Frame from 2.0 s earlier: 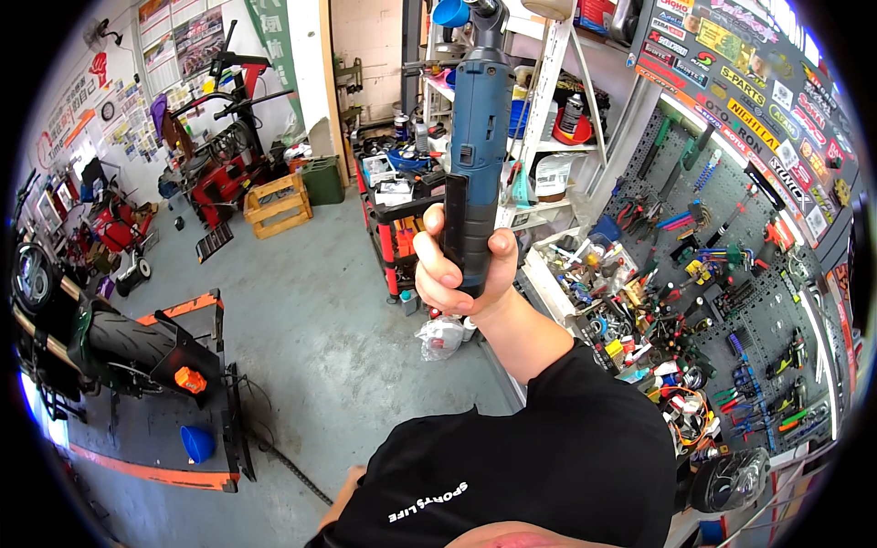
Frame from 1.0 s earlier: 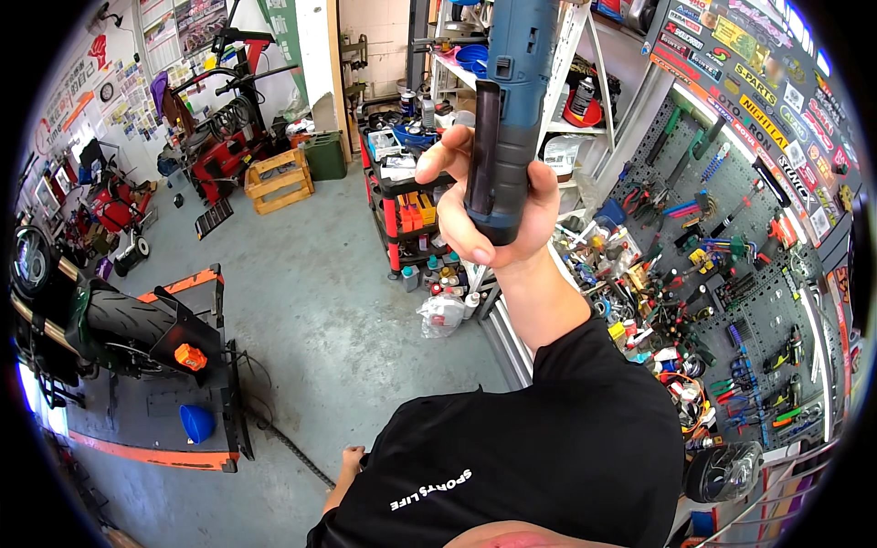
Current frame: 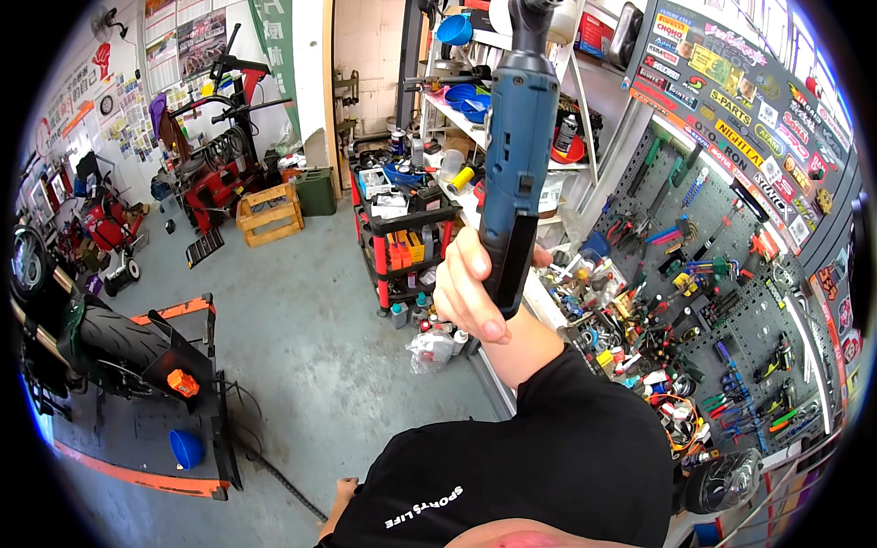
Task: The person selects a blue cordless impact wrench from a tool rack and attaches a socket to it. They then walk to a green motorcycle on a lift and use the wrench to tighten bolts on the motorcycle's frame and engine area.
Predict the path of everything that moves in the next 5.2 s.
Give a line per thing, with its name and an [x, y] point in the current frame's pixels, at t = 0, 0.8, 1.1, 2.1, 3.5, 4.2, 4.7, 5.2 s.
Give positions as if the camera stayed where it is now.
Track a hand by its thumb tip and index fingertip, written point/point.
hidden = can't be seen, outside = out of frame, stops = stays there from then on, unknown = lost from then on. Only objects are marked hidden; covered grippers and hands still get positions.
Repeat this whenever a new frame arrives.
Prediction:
blue cordless ratchet wrench: [518, 151] [542, 184] [531, 193] [373, 235] [215, 348] [215, 340] [223, 355] [230, 332]
left hand: [357, 477]/[356, 478] [354, 476]/[354, 478] [356, 476]/[356, 479] [342, 495]/[344, 497] [128, 320]/[155, 290] [136, 307]/[140, 281] [156, 310]/[154, 333] [180, 382]/[171, 374]
right hand: [560, 257]/[481, 268] [560, 293]/[484, 315] [550, 307]/[466, 326] [398, 321]/[317, 299] [292, 370]/[264, 395] [279, 382]/[261, 376] [283, 384]/[266, 371] [284, 369]/[267, 363]

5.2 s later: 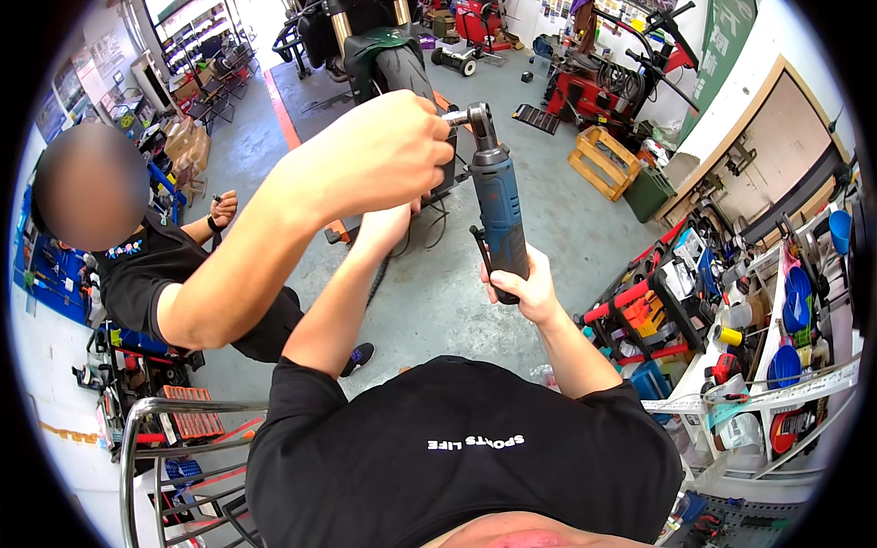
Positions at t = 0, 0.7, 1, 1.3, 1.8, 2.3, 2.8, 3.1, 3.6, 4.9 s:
blue cordless ratchet wrench: [499, 203] [516, 225] [523, 230] [504, 233] [465, 234] [479, 265] [482, 272] [481, 263] [457, 262] [468, 261]
left hand: [419, 181]/[420, 168] [431, 272]/[433, 274] [432, 281]/[434, 284] [433, 243]/[445, 239] [432, 189]/[470, 160] [468, 216]/[473, 185] [482, 229]/[496, 203] [483, 224]/[491, 194] [439, 210]/[457, 188] [484, 224]/[461, 190]
right hand: [494, 277]/[489, 253] [492, 274]/[493, 251] [490, 277]/[497, 249] [479, 284]/[489, 253] [454, 299]/[464, 275] [500, 202]/[512, 198] [497, 202]/[505, 195] [497, 194]/[502, 193] [483, 238]/[482, 223] [442, 311]/[437, 298]

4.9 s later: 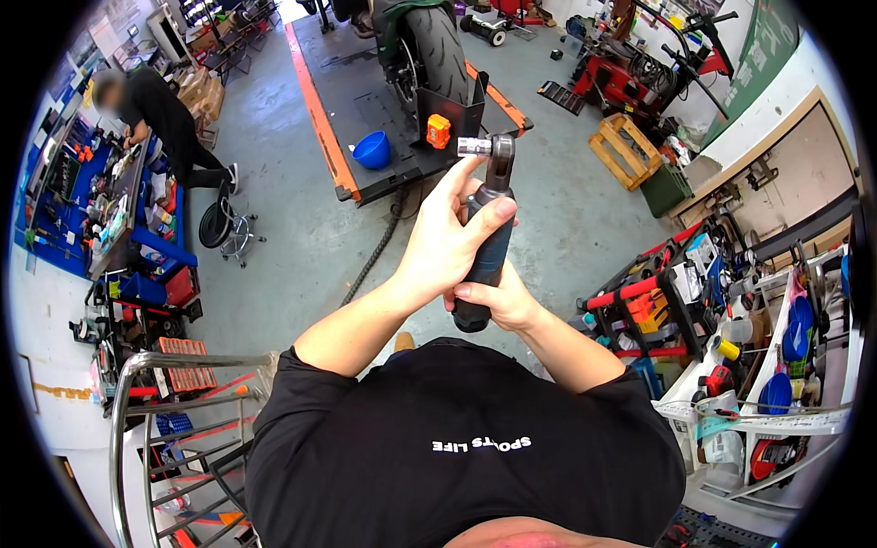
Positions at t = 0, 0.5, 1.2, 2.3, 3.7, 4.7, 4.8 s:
blue cordless ratchet wrench: [491, 238] [370, 246] [248, 174] [279, 21] outside outside outside
left hand: [515, 202]/[491, 160] [358, 203]/[342, 177] [239, 144]/[236, 140] [271, 32]/[282, 28] [284, 7]/outside outside outside
right hand: [456, 287]/[452, 272] [370, 288]/[363, 283] [244, 202]/[245, 202] [268, 29]/[267, 31] outside outside outside

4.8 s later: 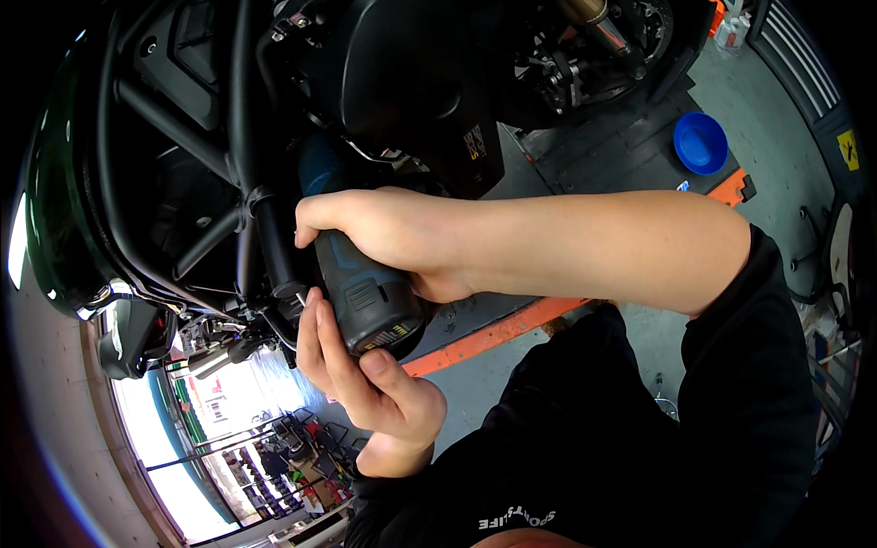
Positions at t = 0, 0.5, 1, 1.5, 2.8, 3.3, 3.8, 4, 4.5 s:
blue cordless ratchet wrench: [330, 178] [327, 187] [329, 195] [340, 205] [566, 267] [495, 246] [502, 240] [513, 229] [520, 210]
left hand: [367, 360]/[313, 301] [368, 354]/[317, 310] [424, 315]/[335, 297] [450, 325]/[347, 308] [523, 353]/[517, 334] [466, 314]/[457, 297] [465, 318]/[451, 296] [471, 308]/[458, 284] [487, 284]/[477, 261]
right hand: [299, 231]/[322, 261] [298, 239]/[329, 269] [305, 249]/[340, 270] [316, 253]/[349, 275] [593, 343]/[563, 296] [524, 287]/[512, 256] [517, 277]/[502, 250] [526, 264]/[512, 242] [521, 231]/[511, 218]

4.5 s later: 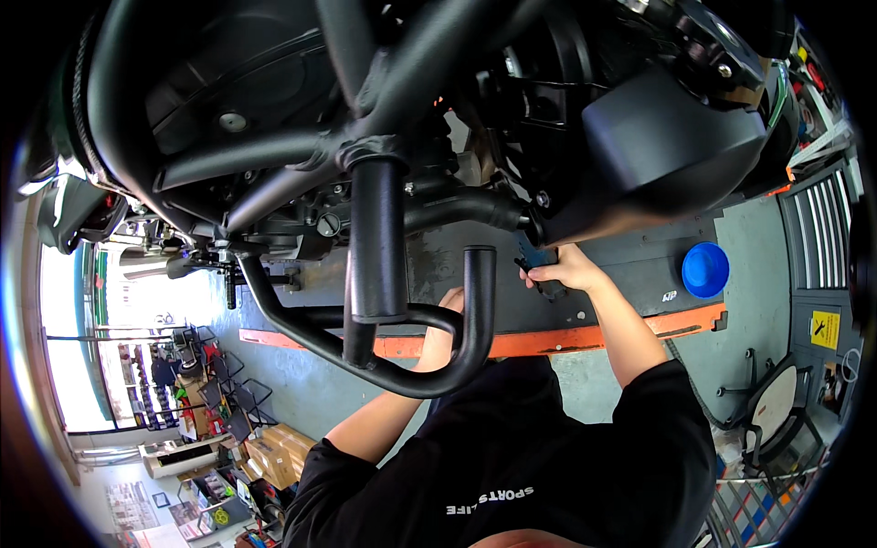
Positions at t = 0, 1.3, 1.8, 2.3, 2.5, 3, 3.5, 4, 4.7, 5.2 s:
blue cordless ratchet wrench: [539, 256] [489, 186] [471, 171] [450, 166] [452, 161] [442, 157] [453, 169] [508, 239] [507, 299] [461, 258]
left hand: [483, 314]/[481, 287] [521, 285]/[507, 257] [520, 254]/[506, 230] [514, 241]/[507, 229] [515, 238]/[508, 223] [499, 236]/[493, 214] [512, 253]/[511, 239] [538, 289]/[531, 274] [528, 344]/[522, 314] [504, 327]/[500, 309]
right hand: [530, 276]/[525, 259] [498, 229]/[496, 219] [481, 206]/[483, 191] [476, 205]/[481, 189] [478, 209]/[485, 190] [471, 230]/[478, 208] [488, 239]/[490, 219] [518, 284]/[517, 245] [506, 346]/[511, 297] [475, 328]/[483, 270]

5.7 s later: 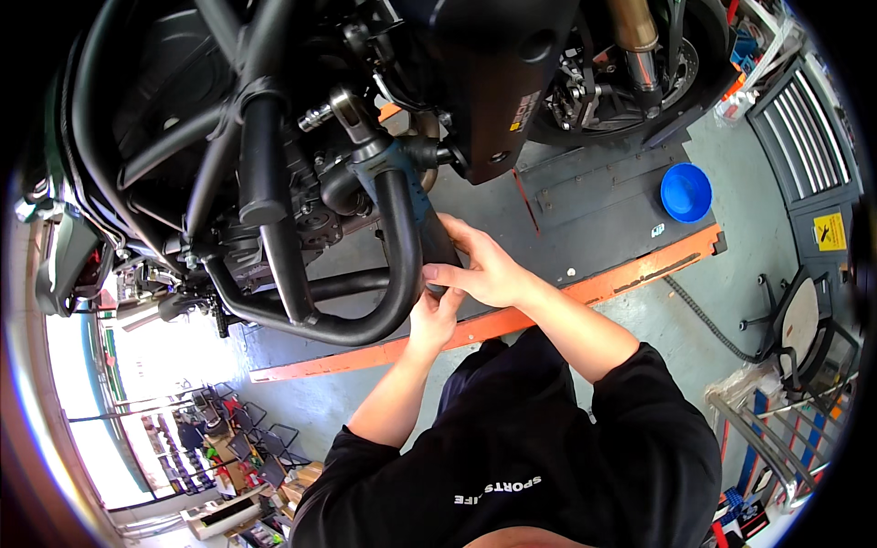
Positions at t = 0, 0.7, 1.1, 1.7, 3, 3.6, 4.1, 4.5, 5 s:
blue cordless ratchet wrench: [393, 178] [371, 160] [369, 161] [456, 253] [424, 242] [365, 162] [345, 135] [329, 127] [336, 131]
left hand: [460, 283]/[445, 260] [428, 281]/[400, 237] [450, 278]/[428, 242] [528, 345]/[524, 310] [296, 200]/[327, 180] [311, 176]/[333, 154] [290, 144]/[320, 139] [256, 133]/[298, 135] [257, 145]/[303, 145]
right hand: [426, 275]/[414, 222] [409, 252]/[401, 195] [417, 256]/[406, 200] [508, 318]/[491, 263] [431, 336]/[437, 334] [367, 280]/[350, 252] [360, 246]/[373, 251] [319, 235]/[366, 254] [305, 217]/[397, 295]

